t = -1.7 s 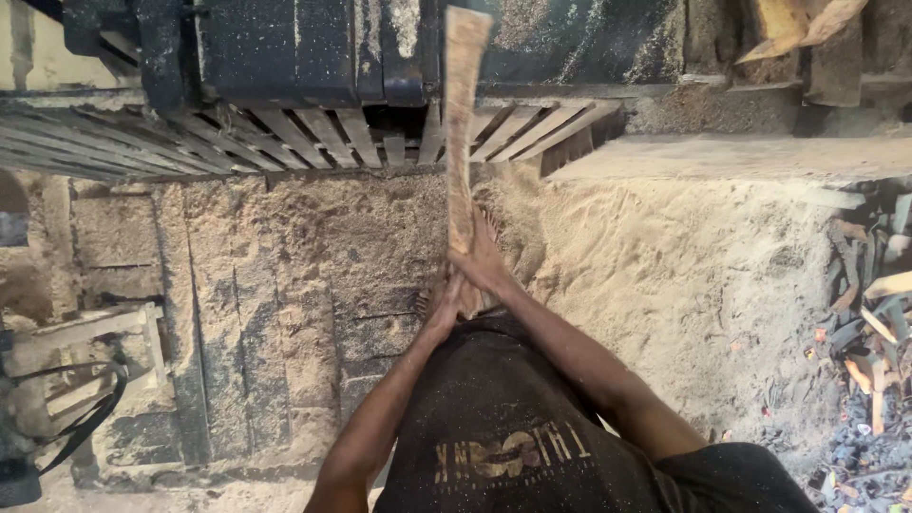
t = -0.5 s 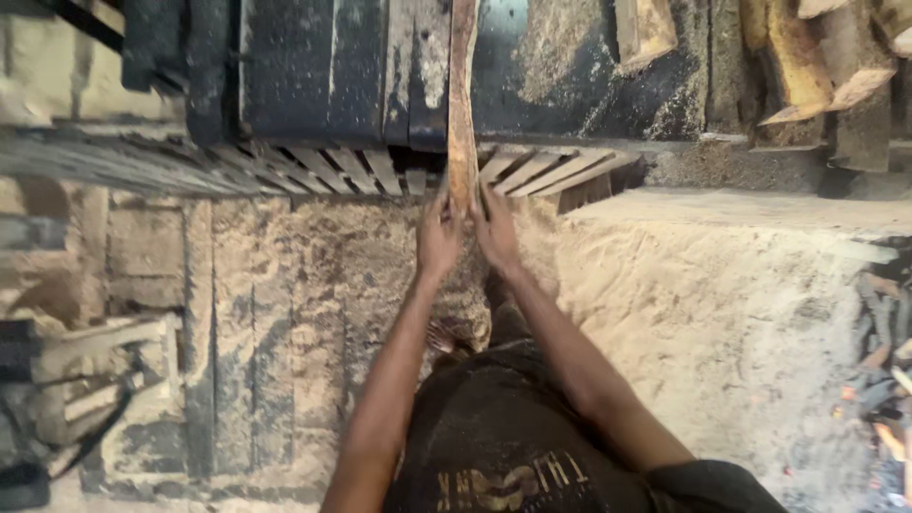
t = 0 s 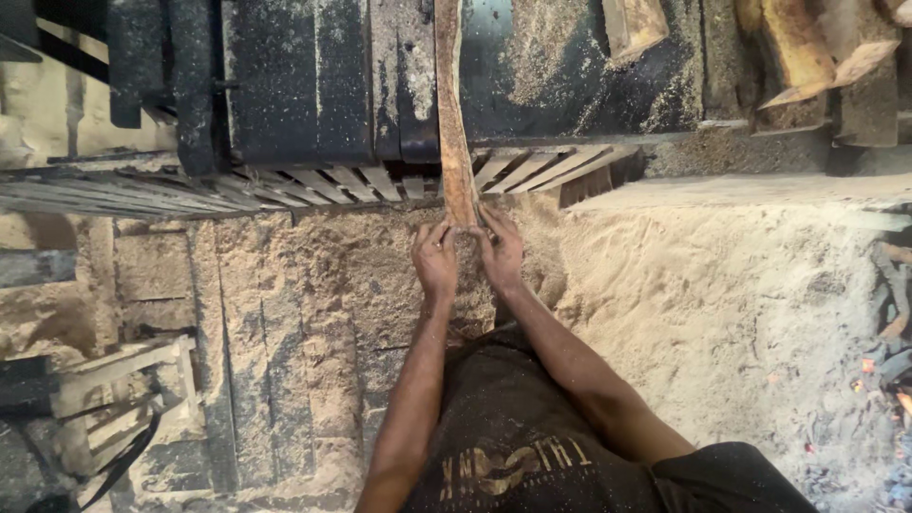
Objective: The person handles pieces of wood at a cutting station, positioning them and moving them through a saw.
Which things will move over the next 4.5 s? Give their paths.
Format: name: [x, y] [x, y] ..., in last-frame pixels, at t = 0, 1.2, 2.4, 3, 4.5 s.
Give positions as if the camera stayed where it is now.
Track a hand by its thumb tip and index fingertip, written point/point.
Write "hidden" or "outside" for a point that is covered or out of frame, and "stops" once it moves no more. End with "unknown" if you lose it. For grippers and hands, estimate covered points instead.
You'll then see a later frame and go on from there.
pale tan wood plank: [453, 107] [453, 55] [454, 67] [454, 67] hidden
crooked wood slab with reddish-brown patches: [634, 26] [634, 26] [563, 84] [556, 144] [479, 241]
left hand: [453, 231]/[448, 219] [452, 153]/[447, 138] [530, 234]/[515, 218] [505, 316]/[489, 293] [479, 413]/[470, 397]
right hand: [473, 227]/[478, 208] [467, 142]/[475, 119] [514, 266]/[552, 248] [502, 289]/[541, 278] [463, 389]/[502, 341]

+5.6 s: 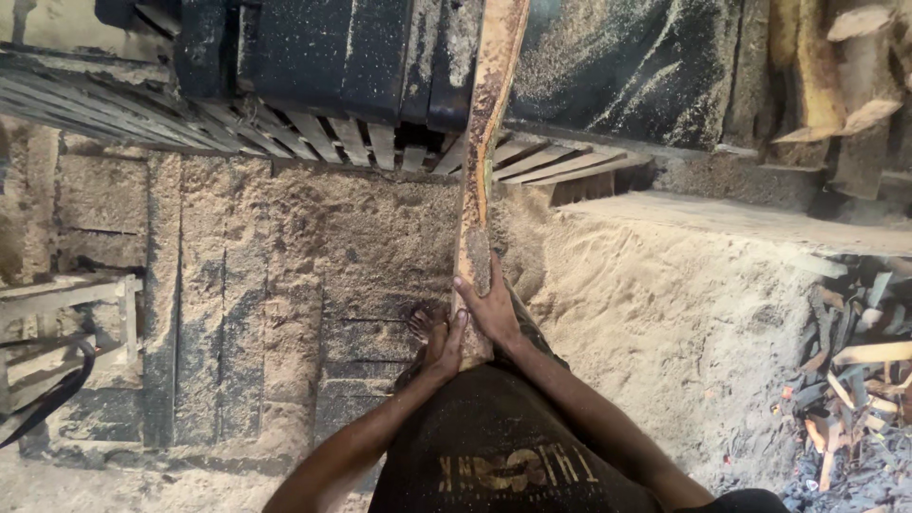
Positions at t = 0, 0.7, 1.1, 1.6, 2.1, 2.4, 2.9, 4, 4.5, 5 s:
crooked wood slab with reddish-brown patches: [483, 143] [488, 86] [468, 80] [480, 85] [507, 40] [524, 26] [497, 19] [499, 46] outside outside
curved yellow-orange wood slab: [808, 68] [808, 68] [808, 68] [808, 68] [808, 68] [808, 68] [808, 68] [808, 68] [808, 68] [835, 53]
left hand: [460, 311]/[449, 301] [464, 252]/[455, 247] [459, 236]/[455, 229] [465, 255]/[478, 256] [477, 230]/[489, 236] [494, 218]/[502, 222] [475, 205]/[474, 204] [476, 185]/[477, 186] [478, 289]/[473, 311] [469, 346]/[458, 352]
right hand: [456, 281]/[498, 252] [459, 216]/[485, 194] [466, 205]/[489, 182] [486, 235]/[493, 216] [508, 206]/[510, 192] [524, 196]/[526, 179] [507, 170]/[507, 154] [527, 131]/[511, 139] [649, 155]/[651, 151] [758, 141]/[840, 92]

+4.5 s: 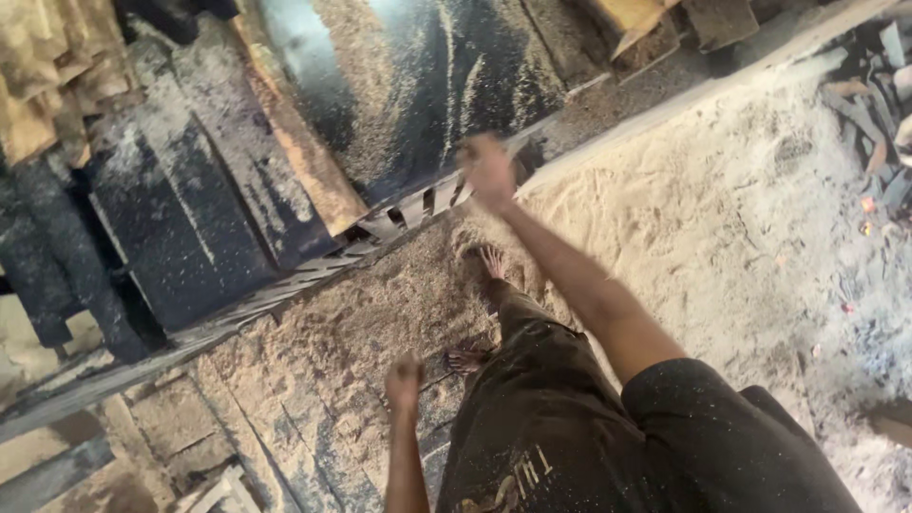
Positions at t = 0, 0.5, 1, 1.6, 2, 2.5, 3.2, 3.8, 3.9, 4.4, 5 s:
curved yellow-orange wood slab: [627, 17] outside [424, 50] [494, 184] [415, 215] [368, 253] [356, 290] [328, 280] [322, 279] [313, 281] [309, 263]
left hand: [407, 350]/[418, 368] [436, 398]/[435, 404] [425, 389]/[415, 385] [405, 361]/[396, 347] [463, 325]/[444, 296] [411, 334]/[419, 331] [422, 397]/[419, 392] [400, 373]/[407, 365] [398, 372]/[406, 364] [386, 365]/[393, 357] [376, 338]/[386, 326]
right hand: [459, 155]/[460, 149] [559, 62]/outside [440, 157]/[441, 140] [531, 295]/[484, 277] [455, 355]/[473, 294] [416, 333]/[428, 301] [426, 393]/[430, 357] [405, 370]/[415, 338] [404, 369]/[410, 334] [390, 364]/[395, 329] [381, 322]/[391, 292]

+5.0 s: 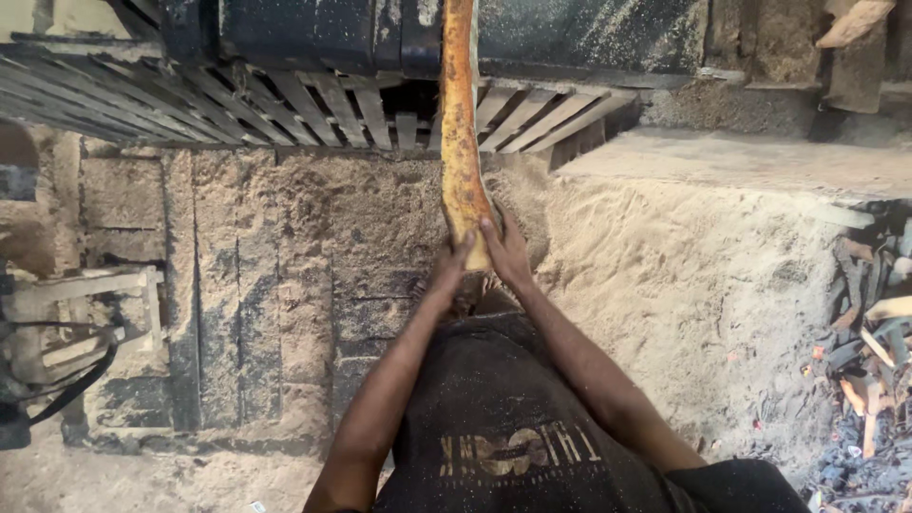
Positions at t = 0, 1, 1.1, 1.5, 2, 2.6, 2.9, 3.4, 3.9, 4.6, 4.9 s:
curved yellow-orange wood slab: [459, 114] [460, 39] [466, 26] outside outside outside [703, 78] stops
thick log with dark mottled bark: outside outside outside outside outside outside outside outside [690, 14] [536, 126] [485, 137]
left hand: [465, 229]/[466, 227] [476, 177]/[475, 202] [478, 159]/[477, 189] [477, 107]/[474, 128] [473, 133]/[466, 122] [496, 229]/[492, 224] [486, 286]/[476, 278] [501, 290]/[486, 286] [523, 227]/[515, 216] [508, 255]/[463, 220] [476, 241]/[443, 226]
right hand: [481, 217]/[497, 197] [495, 162]/[501, 157] [500, 142]/[504, 137] [508, 85]/[510, 84] [544, 56]/[545, 52] [547, 13]/[549, 7] [657, 59]/[654, 57] outside [632, 131]/[692, 120] [524, 208]/[514, 206] [489, 196]/[495, 197]

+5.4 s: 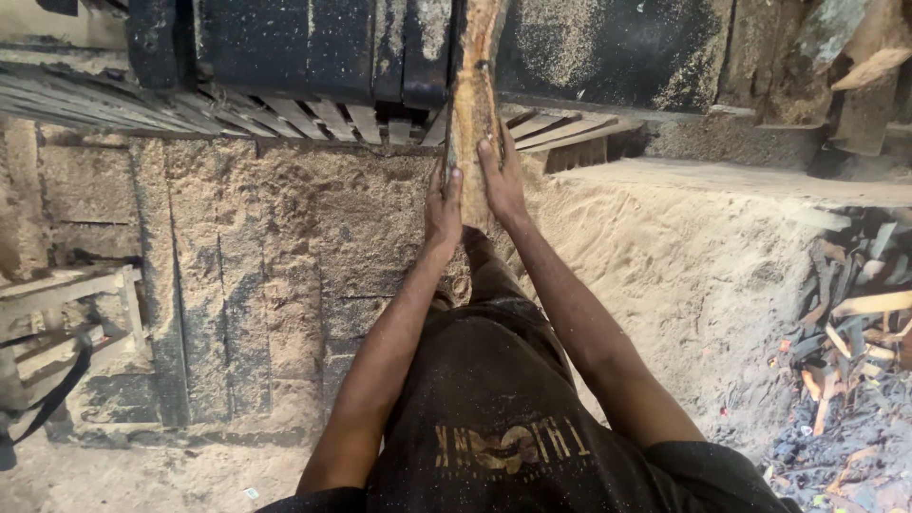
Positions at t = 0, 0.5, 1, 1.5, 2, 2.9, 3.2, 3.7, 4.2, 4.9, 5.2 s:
curved yellow-orange wood slab: [697, 84] [697, 84] [697, 84] [697, 84] [697, 84] [697, 84] [697, 84] [697, 84] [684, 38] [524, 62] [523, 57]
thick log with dark mottled bark: [475, 93] [477, 64] [477, 55] [500, 47] [511, 39] outside outside outside [727, 62] stops
left hand: [454, 175]/[442, 162] [460, 154]/[445, 142] [459, 138]/[442, 132] [469, 158]/[446, 130] [466, 168]/[462, 139] [474, 113]/[472, 84] [475, 86]/[475, 56] [482, 39]/[481, 6] [450, 162]/[447, 152] [526, 210]/[516, 210] [509, 224]/[510, 227]
right hand: [486, 146]/[503, 128] [488, 121]/[509, 103] [486, 106]/[506, 87] [501, 111]/[512, 93] [518, 120]/[520, 102] [533, 55]/[536, 40] [535, 29]/[537, 14] outside [664, 60]/[692, 39] [507, 246]/[554, 205] [521, 233]/[551, 202]

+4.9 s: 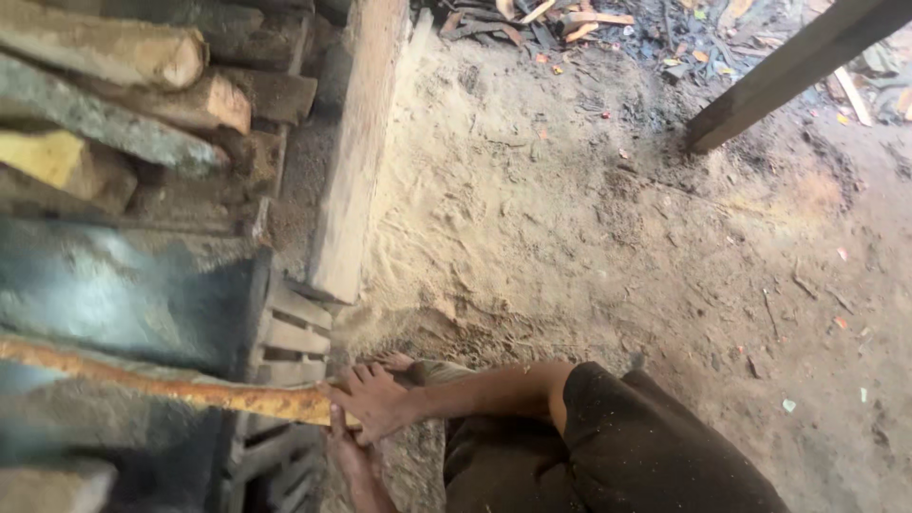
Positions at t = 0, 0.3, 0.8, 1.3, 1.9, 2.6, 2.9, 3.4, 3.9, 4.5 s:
curved yellow-orange wood slab: [157, 382] [154, 372] [330, 429] [360, 442] [309, 462] [253, 459] [229, 480] outside [207, 489] [249, 470]
left hand: [320, 406]/[323, 399] [328, 439]/[337, 420] outside outside outside outside outside outside outside outside
right hand: [350, 446]/[318, 381] [340, 426]/[316, 380] outside/[443, 505] outside outside outside outside outside outside outside

